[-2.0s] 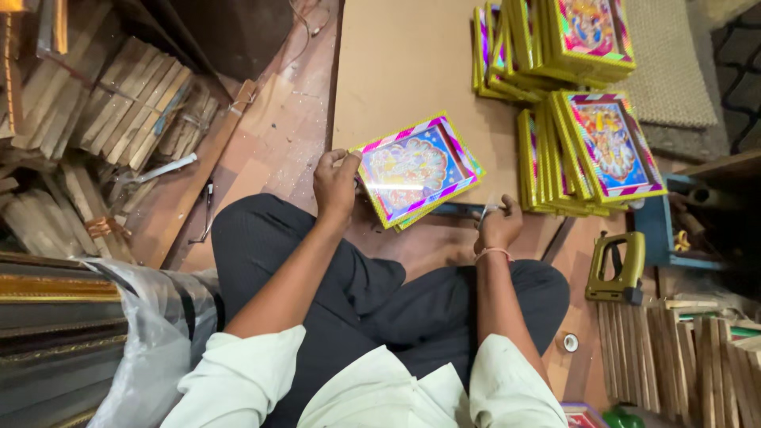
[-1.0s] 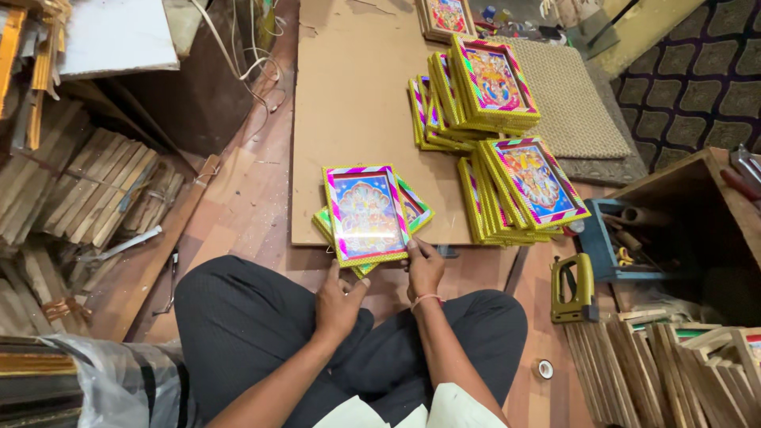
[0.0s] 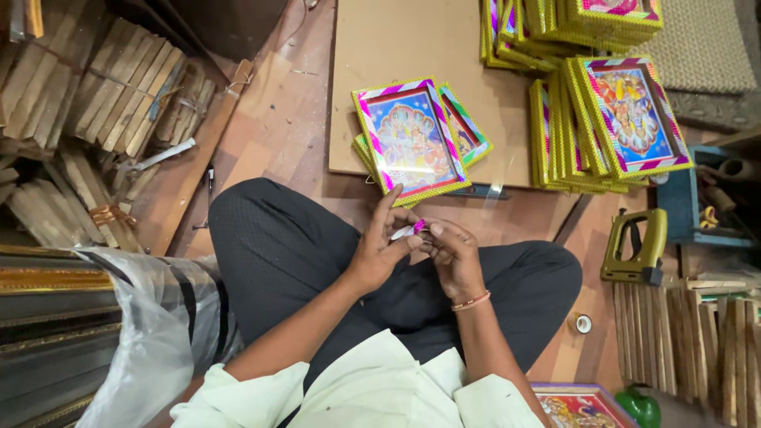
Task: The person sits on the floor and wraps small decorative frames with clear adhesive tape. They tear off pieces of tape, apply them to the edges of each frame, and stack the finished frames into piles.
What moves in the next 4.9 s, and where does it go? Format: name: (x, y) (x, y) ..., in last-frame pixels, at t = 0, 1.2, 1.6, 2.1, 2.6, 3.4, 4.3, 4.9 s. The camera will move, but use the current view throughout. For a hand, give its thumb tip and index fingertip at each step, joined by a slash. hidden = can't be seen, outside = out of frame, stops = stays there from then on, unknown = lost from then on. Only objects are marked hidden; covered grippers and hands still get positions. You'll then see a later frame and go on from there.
pink foil tape roll: (416, 229) (372, 200) (372, 203) (373, 203) (374, 202) (371, 205) hidden hidden
left hand: (417, 239)/(398, 187) (394, 199)/(373, 206) (389, 196)/(376, 203) (390, 196)/(385, 184) (390, 197)/(384, 184) (393, 200)/(383, 201) (391, 202)/(384, 202) (387, 201)/(375, 188)
right hand: (435, 227)/(424, 220) (465, 186)/(466, 185) (464, 188)/(466, 189) (465, 189)/(466, 189) (465, 187)/(465, 187) (464, 184)/(466, 181) (464, 183)/(465, 181) (406, 193)/(472, 183)

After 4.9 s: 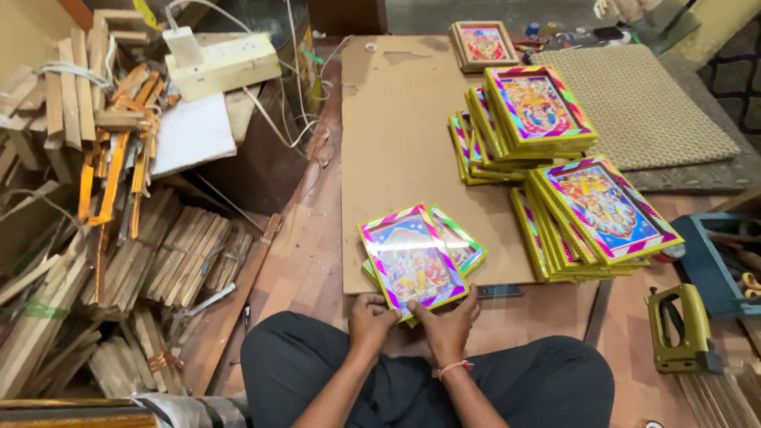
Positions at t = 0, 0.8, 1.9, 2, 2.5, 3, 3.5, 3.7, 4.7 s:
pink foil tape roll: hidden hidden hidden hidden hidden (399, 330) (368, 290) (347, 275) (355, 210)
left hand: (397, 312)/(385, 301) (406, 314)/(392, 304) (408, 315)/(402, 307) (408, 314)/(401, 307) (405, 315)/(399, 303) (400, 309)/(402, 308) (371, 289)/(355, 275) (360, 268)/(331, 255) (367, 204)/(352, 185)
right hand: (413, 303)/(472, 285) (436, 305)/(472, 302) (424, 328)/(425, 303) (422, 328)/(423, 304) (419, 329)/(420, 305) (420, 333)/(418, 308) (513, 285)/(521, 277) (466, 293)/(496, 279) (474, 289)/(470, 289)

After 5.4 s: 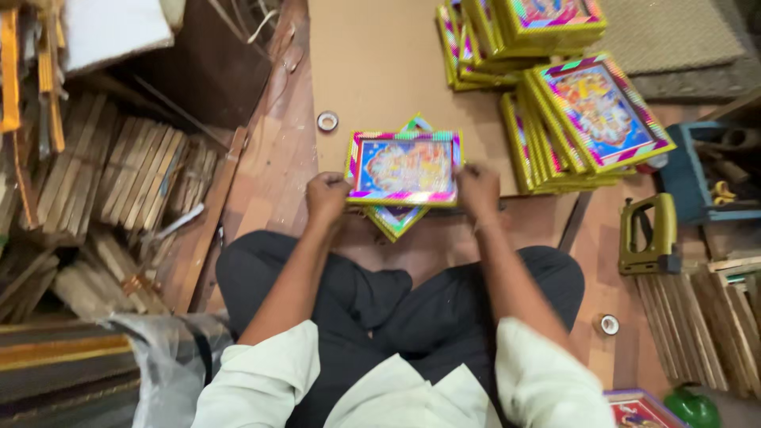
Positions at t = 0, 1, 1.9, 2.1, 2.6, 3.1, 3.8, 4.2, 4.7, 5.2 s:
pink-bordered frame with blue picture: (404, 168) (396, 173) (414, 162) (414, 163) (405, 167) (409, 185) (409, 41) stops
small stack of green-bordered frames: (397, 216) (397, 216) (411, 126) (412, 129) hidden hidden hidden hidden hidden hidden
left hand: (351, 180)/(345, 176) (377, 214)/(362, 213) (368, 184)/(347, 136) (375, 185)/(344, 129) (354, 155)/(357, 155) (347, 166)/(354, 172) (383, 58)/(380, 67) (372, 56)/(371, 68) (387, 64)/(369, 63) (569, 127)/(556, 119)
right hand: (456, 171)/(457, 174) (436, 149)/(445, 143) (439, 166)/(453, 134) (440, 173)/(454, 139) (449, 165)/(447, 152) (450, 163)/(443, 151) (466, 134)/(464, 130) (446, 144)/(450, 134) (567, 144)/(594, 140) (640, 133)/(630, 131)

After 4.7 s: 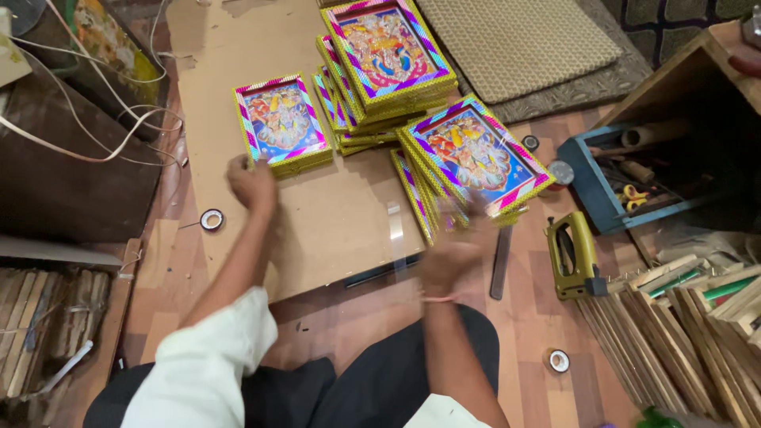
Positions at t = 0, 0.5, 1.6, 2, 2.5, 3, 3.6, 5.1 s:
stack of yellow frames with blue picture: (476, 158) (474, 159) (465, 211) (331, 251) (285, 231) (286, 229) (274, 212) (273, 92)
left hand: (264, 150)/(248, 151) (452, 180)/(445, 170) (453, 249)/(443, 234) (277, 254)/(278, 195) (260, 279)/(202, 211) (256, 282)/(208, 212) (193, 158)/(233, 170) (237, 88)/(248, 93)
right hand: (446, 206)/(472, 196) (527, 169)/(522, 165) (488, 250)/(485, 219) (390, 259)/(395, 214) (344, 261)/(341, 201) (337, 263)/(336, 215) (333, 231)/(325, 213) (330, 158)/(339, 158)

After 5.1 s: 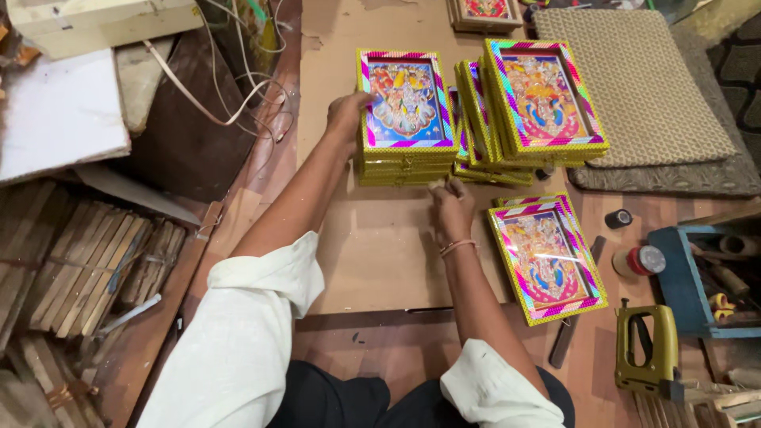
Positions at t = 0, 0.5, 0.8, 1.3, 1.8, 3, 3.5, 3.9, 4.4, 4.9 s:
stack of yellow frames with blue picture: (407, 105) (399, 100) (371, 89) (367, 85) stops
thin stack of yellow frames with pink picture: (547, 257) (547, 257) (547, 257) (547, 257) (544, 258) (409, 240) (396, 254) (397, 254) (380, 175) (362, 51)
left hand: (377, 92)/(379, 97) (346, 119)/(372, 124) (312, 105)/(346, 110) (336, 79)/(362, 89) (481, 223)/(466, 199) (350, 255)/(344, 225) (354, 267)/(341, 215) (354, 263)/(346, 220) (313, 145)/(307, 136) (343, 60)/(342, 65)
right hand: (431, 181)/(435, 181) (413, 191)/(420, 169) (406, 180)/(399, 159) (415, 95)/(393, 95) (592, 274)/(599, 266) (430, 270)/(469, 229) (426, 286)/(460, 230) (444, 278)/(451, 234) (447, 195)/(438, 194) (407, 81)/(409, 87)

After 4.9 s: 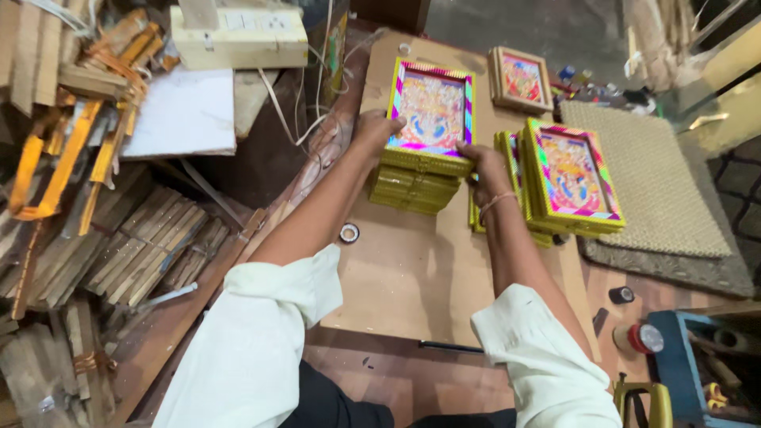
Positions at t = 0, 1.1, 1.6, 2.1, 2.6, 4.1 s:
thick stack of yellow frames with pink picture: (573, 174) (573, 174) (571, 177) (566, 180) (549, 268) (405, 285)
left hand: (411, 116)/(408, 120) (405, 116)/(375, 108) (534, 204)/(516, 190) (554, 202)/(534, 200) (488, 225)/(489, 229) (364, 309)/(374, 275)
right hand: (460, 142)/(460, 147) (469, 155)/(462, 154) (624, 213)/(617, 215) (596, 206)/(595, 209) (583, 299)/(575, 277) (438, 334)/(472, 288)

